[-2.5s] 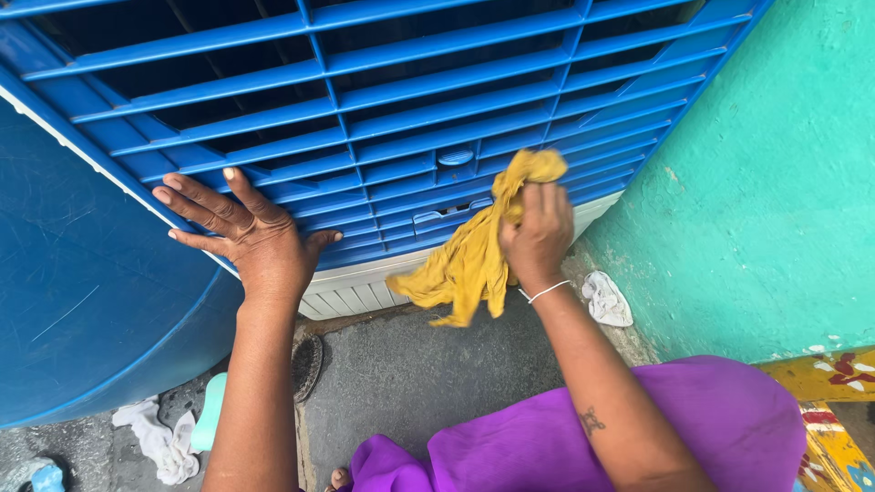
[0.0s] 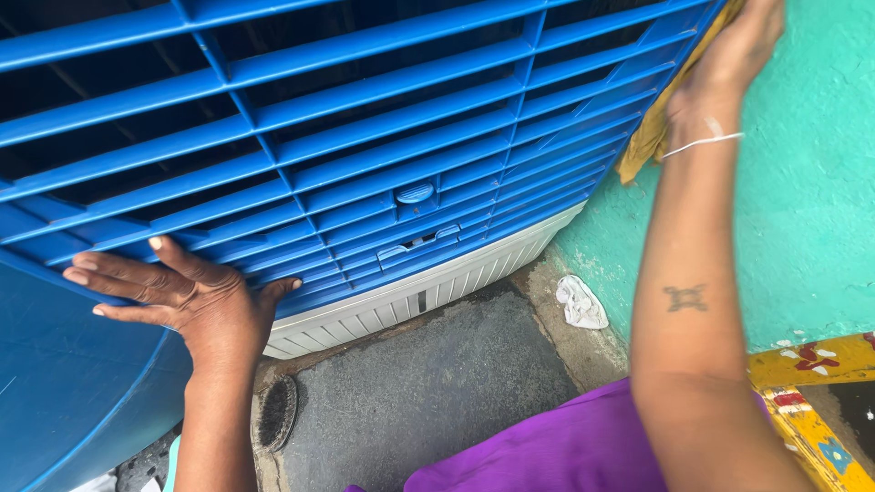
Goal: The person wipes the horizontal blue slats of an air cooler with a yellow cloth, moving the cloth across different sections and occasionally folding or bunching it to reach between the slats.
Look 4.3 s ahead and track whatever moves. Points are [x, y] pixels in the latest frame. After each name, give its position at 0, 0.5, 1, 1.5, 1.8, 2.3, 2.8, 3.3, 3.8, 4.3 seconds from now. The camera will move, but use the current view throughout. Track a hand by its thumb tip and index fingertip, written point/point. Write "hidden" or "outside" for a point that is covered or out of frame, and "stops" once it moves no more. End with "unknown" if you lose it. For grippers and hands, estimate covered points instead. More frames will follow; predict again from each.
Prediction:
yellow cloth: hidden [548, 248] [749, 87] [594, 177] [512, 230] [554, 211] [558, 208] [432, 257] [598, 192] [565, 221]
left hand: [290, 288]/[156, 266] [285, 283]/[153, 263] [292, 283]/[151, 261] [287, 279]/[138, 256] stops

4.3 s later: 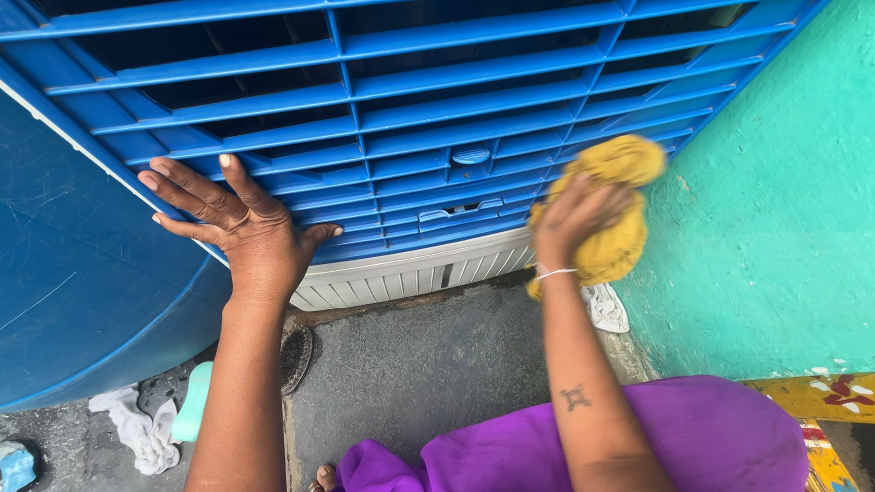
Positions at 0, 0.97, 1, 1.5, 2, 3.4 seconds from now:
yellow cloth: [612, 212] [602, 200] [604, 198] [512, 232] [589, 207] [364, 279]
left hand: [335, 226]/[216, 175] [336, 230]/[215, 177] [336, 229]/[216, 178] [330, 233]/[220, 183] [333, 234]/[216, 182] [338, 247]/[237, 173]
right hand: [580, 180]/[623, 169] [659, 161]/[681, 150] [661, 161]/[680, 149] [542, 209]/[538, 195] [631, 182]/[629, 178] [380, 251]/[388, 248]

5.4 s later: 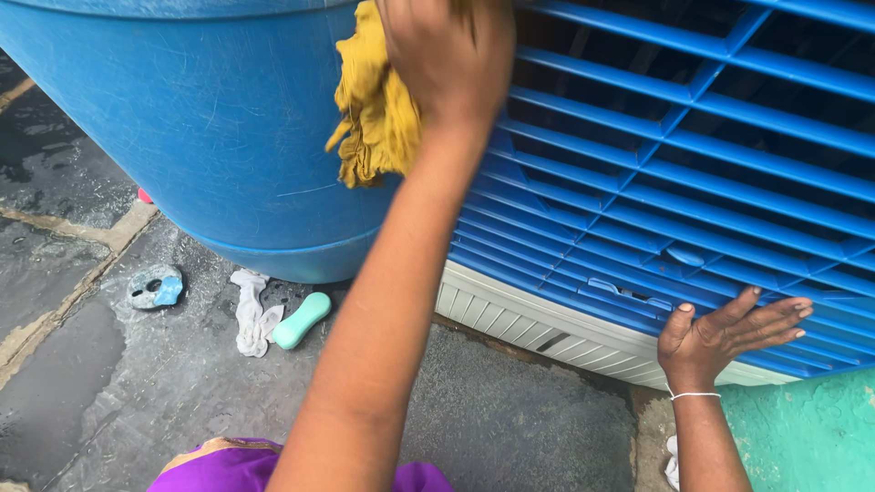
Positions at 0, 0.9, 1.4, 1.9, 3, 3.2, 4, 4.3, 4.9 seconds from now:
yellow cloth: hidden [362, 102] [411, 252] [500, 253] [405, 221] [496, 263] [513, 273] [410, 244] [451, 252]
right hand: [690, 305]/[754, 294] [688, 304]/[760, 297] [693, 305]/[764, 301] [687, 306]/[757, 300] [688, 309]/[758, 305] [683, 309]/[752, 304] [696, 307]/[768, 308] [692, 310]/[763, 308] [691, 313]/[759, 308]

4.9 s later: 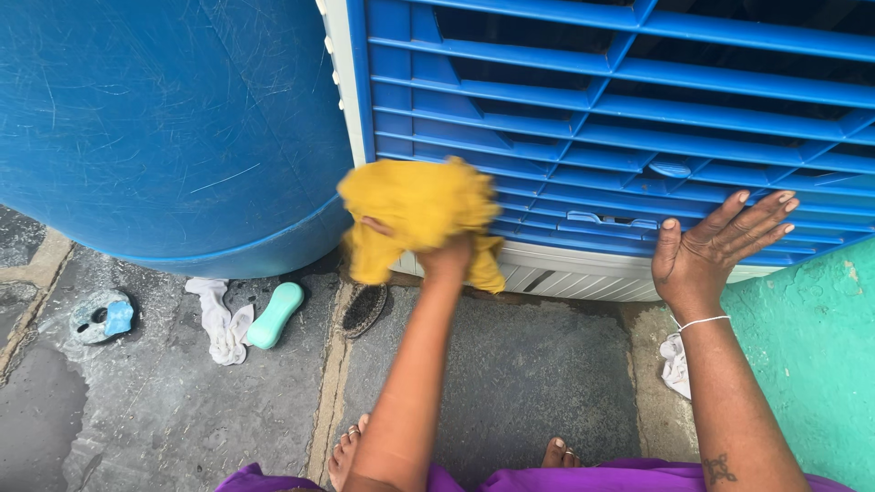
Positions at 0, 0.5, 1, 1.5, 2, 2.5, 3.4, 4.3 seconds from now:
yellow cloth: [417, 212] [544, 278] [550, 365] [548, 312] [718, 312] [602, 283] [609, 296] [487, 237]
left hand: [466, 207]/[453, 181] [591, 305]/[577, 273] [581, 289]/[579, 262] [579, 269]/[588, 229] [407, 125]/[395, 121] [431, 203]/[330, 118] [461, 193]/[338, 129] [428, 170]/[331, 124]
right hand: [674, 228]/[743, 210] [672, 227]/[743, 209] [667, 231]/[750, 207] [628, 272]/[625, 259] [630, 234]/[660, 228] [638, 229]/[667, 221] [627, 250]/[650, 234] [470, 235]/[480, 196]

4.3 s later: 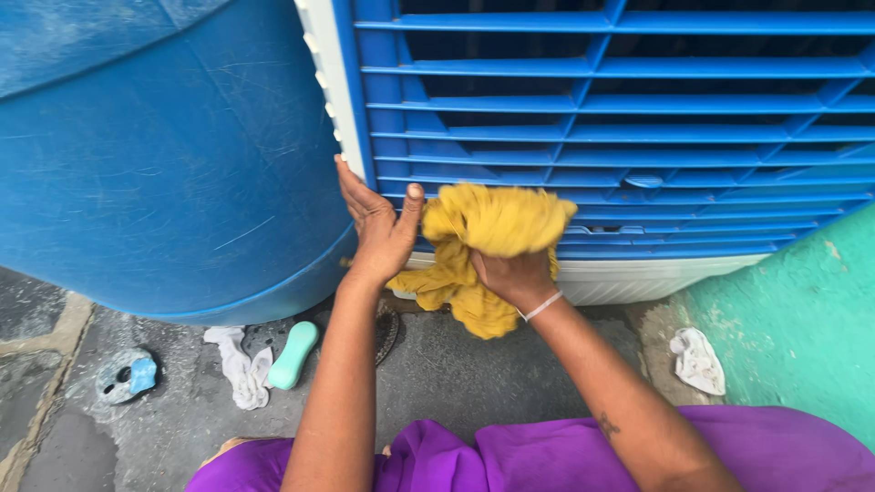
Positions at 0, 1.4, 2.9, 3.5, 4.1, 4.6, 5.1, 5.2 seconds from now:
yellow cloth: [481, 243] [506, 256] [426, 249] [624, 259] [577, 251] [731, 272] [672, 261] [675, 256]
left hand: [422, 189]/[331, 159] [362, 172]/[331, 141] [362, 200]/[344, 141] [413, 198]/[329, 139] [412, 188]/[333, 135] [425, 197]/[333, 139] [451, 191]/[355, 149] [456, 193]/[367, 151]
right hand: [466, 244]/[471, 207] [509, 252]/[511, 230] [441, 259]/[420, 244] [587, 269]/[578, 245] [566, 243]/[578, 212] [801, 238]/[837, 232] [640, 235]/[667, 220] [653, 232]/[683, 219]

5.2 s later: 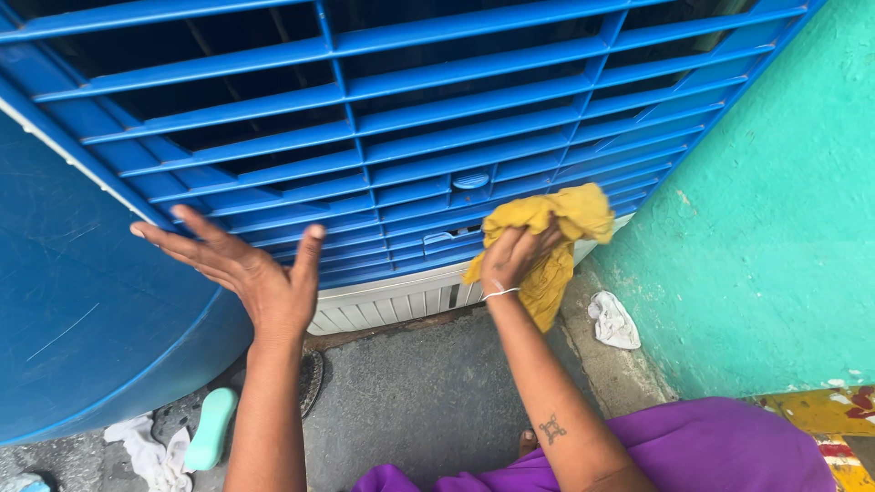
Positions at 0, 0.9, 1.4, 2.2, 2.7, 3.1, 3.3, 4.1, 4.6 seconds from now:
yellow cloth: [550, 239] [605, 223] [647, 185] [754, 87] [652, 204] [677, 189] [650, 179] [593, 222] [551, 236]
left hand: [313, 237]/[176, 228] [343, 258]/[210, 231] [343, 260]/[219, 234] [346, 266]/[217, 233] [349, 259]/[217, 231] [348, 262]/[213, 235] [346, 261]/[209, 234] [348, 259]/[215, 232] [349, 258]/[215, 230]
right hand: [524, 222]/[549, 202] [652, 206]/[676, 196] unknown

